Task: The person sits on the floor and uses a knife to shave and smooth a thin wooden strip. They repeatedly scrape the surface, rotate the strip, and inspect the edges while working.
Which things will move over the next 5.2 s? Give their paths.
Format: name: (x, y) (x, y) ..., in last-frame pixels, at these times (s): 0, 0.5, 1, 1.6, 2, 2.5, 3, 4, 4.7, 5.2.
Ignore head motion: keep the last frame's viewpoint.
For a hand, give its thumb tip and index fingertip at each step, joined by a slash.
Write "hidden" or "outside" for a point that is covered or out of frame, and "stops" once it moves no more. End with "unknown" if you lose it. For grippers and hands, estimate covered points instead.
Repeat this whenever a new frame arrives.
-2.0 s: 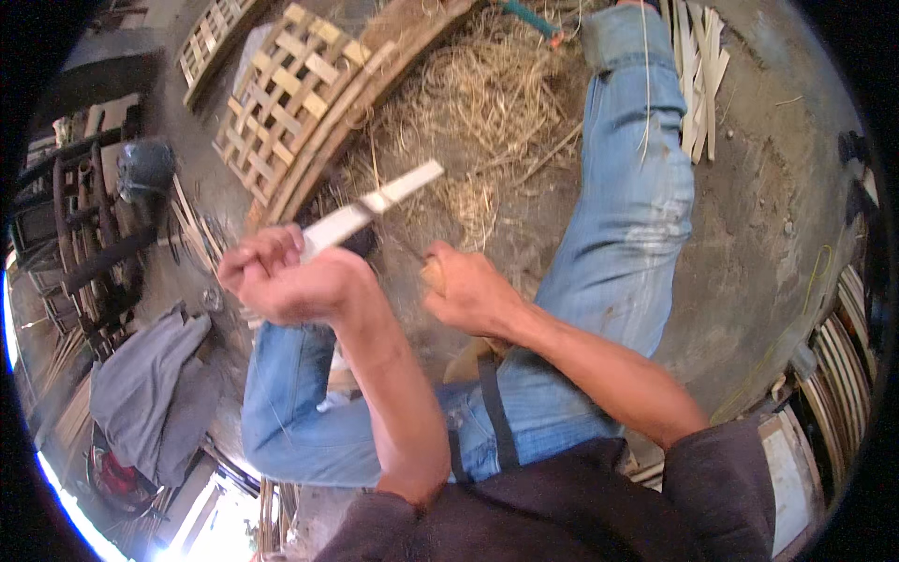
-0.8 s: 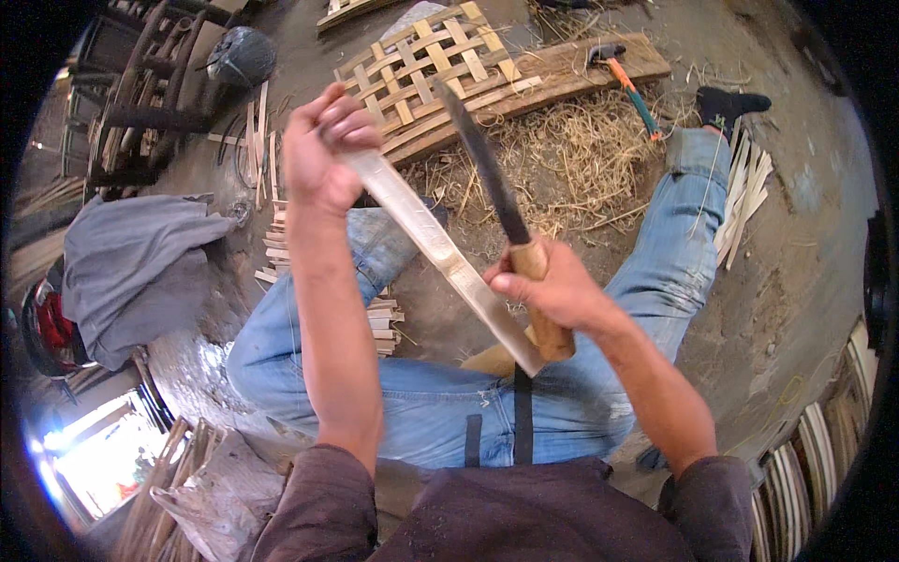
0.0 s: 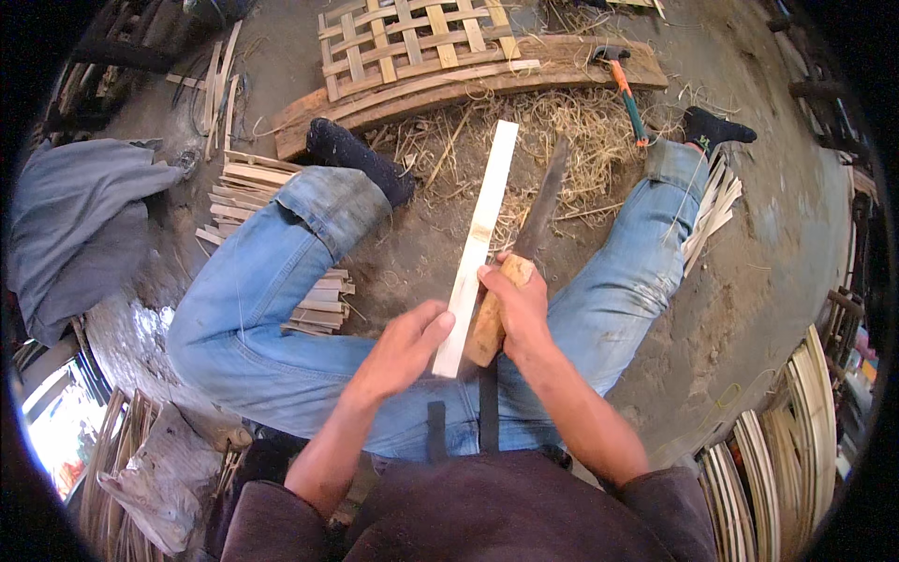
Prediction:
thin pale wooden strip: (478, 244) (481, 265) (481, 257) (475, 255) (490, 268) hidden hidden (507, 268) (511, 273) (516, 275)
large knife with wooden handle: (524, 247) (510, 235) (512, 205) (497, 264) (496, 315) (501, 297) (511, 286) (501, 310) (506, 293) (518, 283)
left hand: (445, 315)/(450, 315) (463, 303)/(469, 300) (465, 308)/(486, 309) (457, 318)/(477, 320) (461, 341)/(474, 357) unknown
right hand: (481, 271)/(495, 260) (504, 258)/(512, 255) (544, 261)/(551, 233) (542, 312)/(545, 290) (566, 317)/(570, 302) (562, 327)/(567, 312) (564, 334)/(569, 313) (569, 326)/(573, 313) (573, 321)/(577, 302) (572, 315)/(577, 304)

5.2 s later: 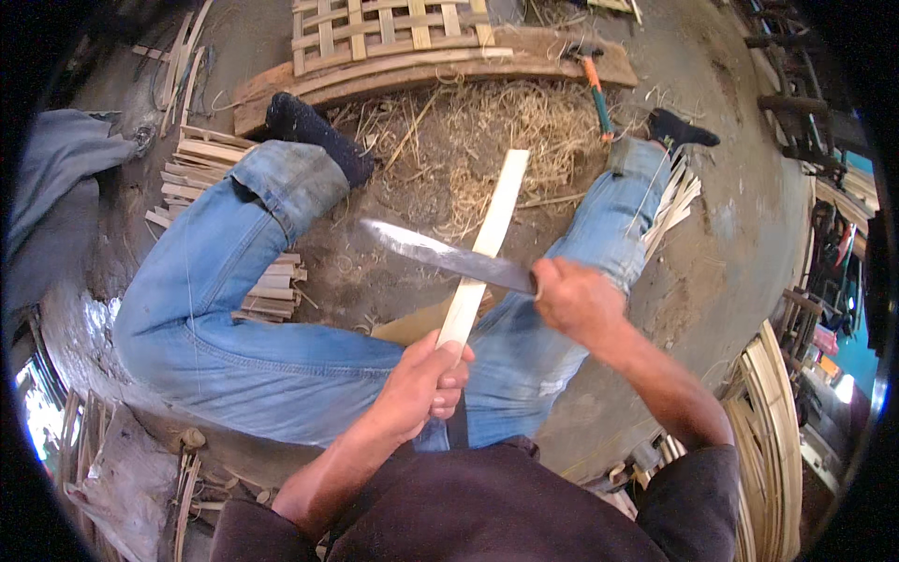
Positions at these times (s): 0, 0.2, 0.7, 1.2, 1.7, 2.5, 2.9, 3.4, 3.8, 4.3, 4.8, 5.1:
thin pale wooden strip: (483, 257) (480, 261) (470, 252) (461, 283) (469, 281) (454, 284) (452, 299) (459, 298) (471, 306) (449, 133) (497, 134) (462, 128)
large knife with wooden handle: (480, 267) (484, 258) (495, 230) (497, 284) (467, 293) (510, 257) (477, 290) (481, 261) (504, 232) (601, 130) (245, 163) (596, 52)
left hand: (460, 341)/(468, 353) (457, 351)/(465, 363) (442, 358)/(452, 369) (448, 341)/(463, 357) (454, 344)/(463, 358) (437, 349)/(449, 367) (438, 355)/(450, 371) (448, 355)/(457, 373) (455, 364)/(464, 382) (460, 141)/(457, 132) (457, 142)/(450, 137) (444, 145)/(436, 145)
right hand: (537, 300)/(541, 289) (550, 273)/(554, 267) (542, 277)/(550, 258) (496, 324)/(510, 287) (536, 326)/(540, 313) (541, 305)/(546, 289) (540, 320)/(541, 305) (544, 299)/(543, 288) (581, 257)/(583, 247) (549, 159)/(546, 154) (181, 248)/(211, 205) (491, 100)/(516, 82)

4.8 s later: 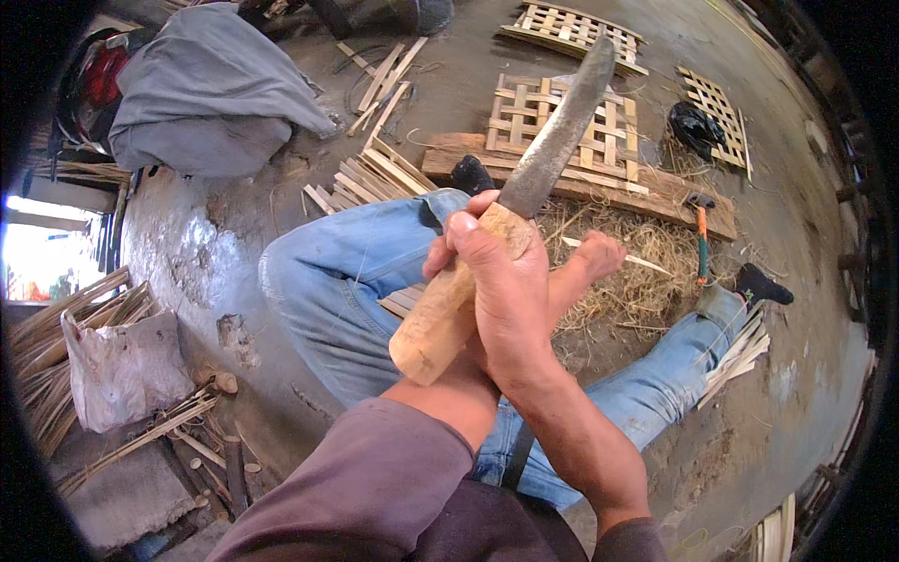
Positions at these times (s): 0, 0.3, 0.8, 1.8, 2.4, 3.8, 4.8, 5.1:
thin pale wooden strip: (618, 256) (596, 242) (590, 278) (566, 321) (570, 308) (574, 371) (557, 372) (560, 373)
large knife with wooden handle: (523, 197) (695, 205) (571, 317) (579, 323) (557, 353) (659, 310) (590, 339) (599, 333)
left hand: (587, 253)/(583, 247) (580, 251)/(573, 250) (554, 328)/(553, 341) (543, 358)/(544, 374) (550, 349)/(554, 365) (537, 409)/(536, 423) (543, 394)/(544, 413) (542, 399)/(543, 419)
right hand: (463, 215)/(479, 206) (635, 222)/(649, 215) (615, 358)/(621, 343) (627, 358)/(636, 350) (621, 377)/(624, 367) (626, 334)/(637, 328) (629, 390)/(633, 381) (632, 382)/(638, 373)

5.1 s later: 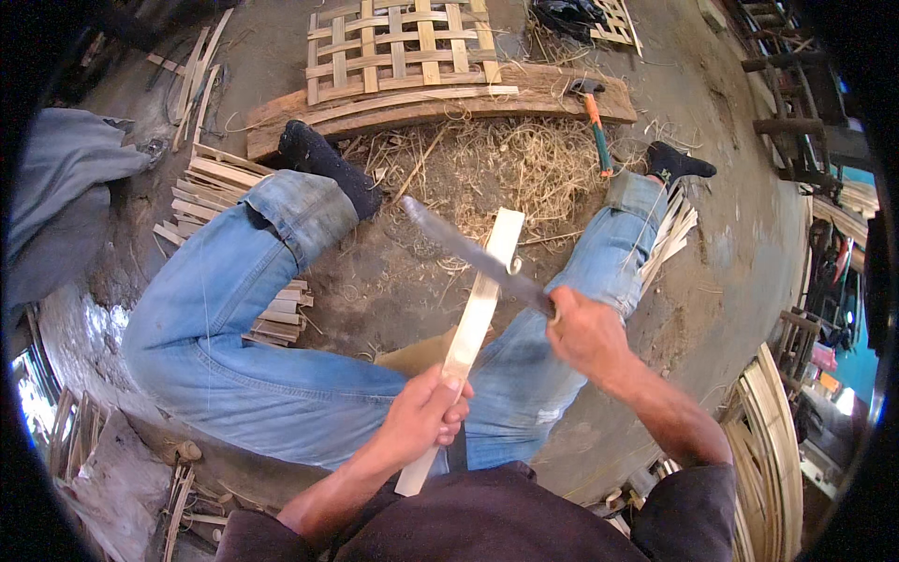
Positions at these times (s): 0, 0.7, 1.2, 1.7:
thin pale wooden strip: (465, 344) (458, 346) (445, 346) (431, 342)
large knife with wooden handle: (500, 274) (559, 209) (466, 327) (482, 305)
left hand: (455, 382)/(466, 399) (448, 388)/(463, 389) (441, 390)/(454, 384) (423, 385)/(434, 400)
right hand: (556, 319)/(560, 309) (575, 281)/(579, 267) (545, 328)/(546, 313) (538, 354)/(543, 345)

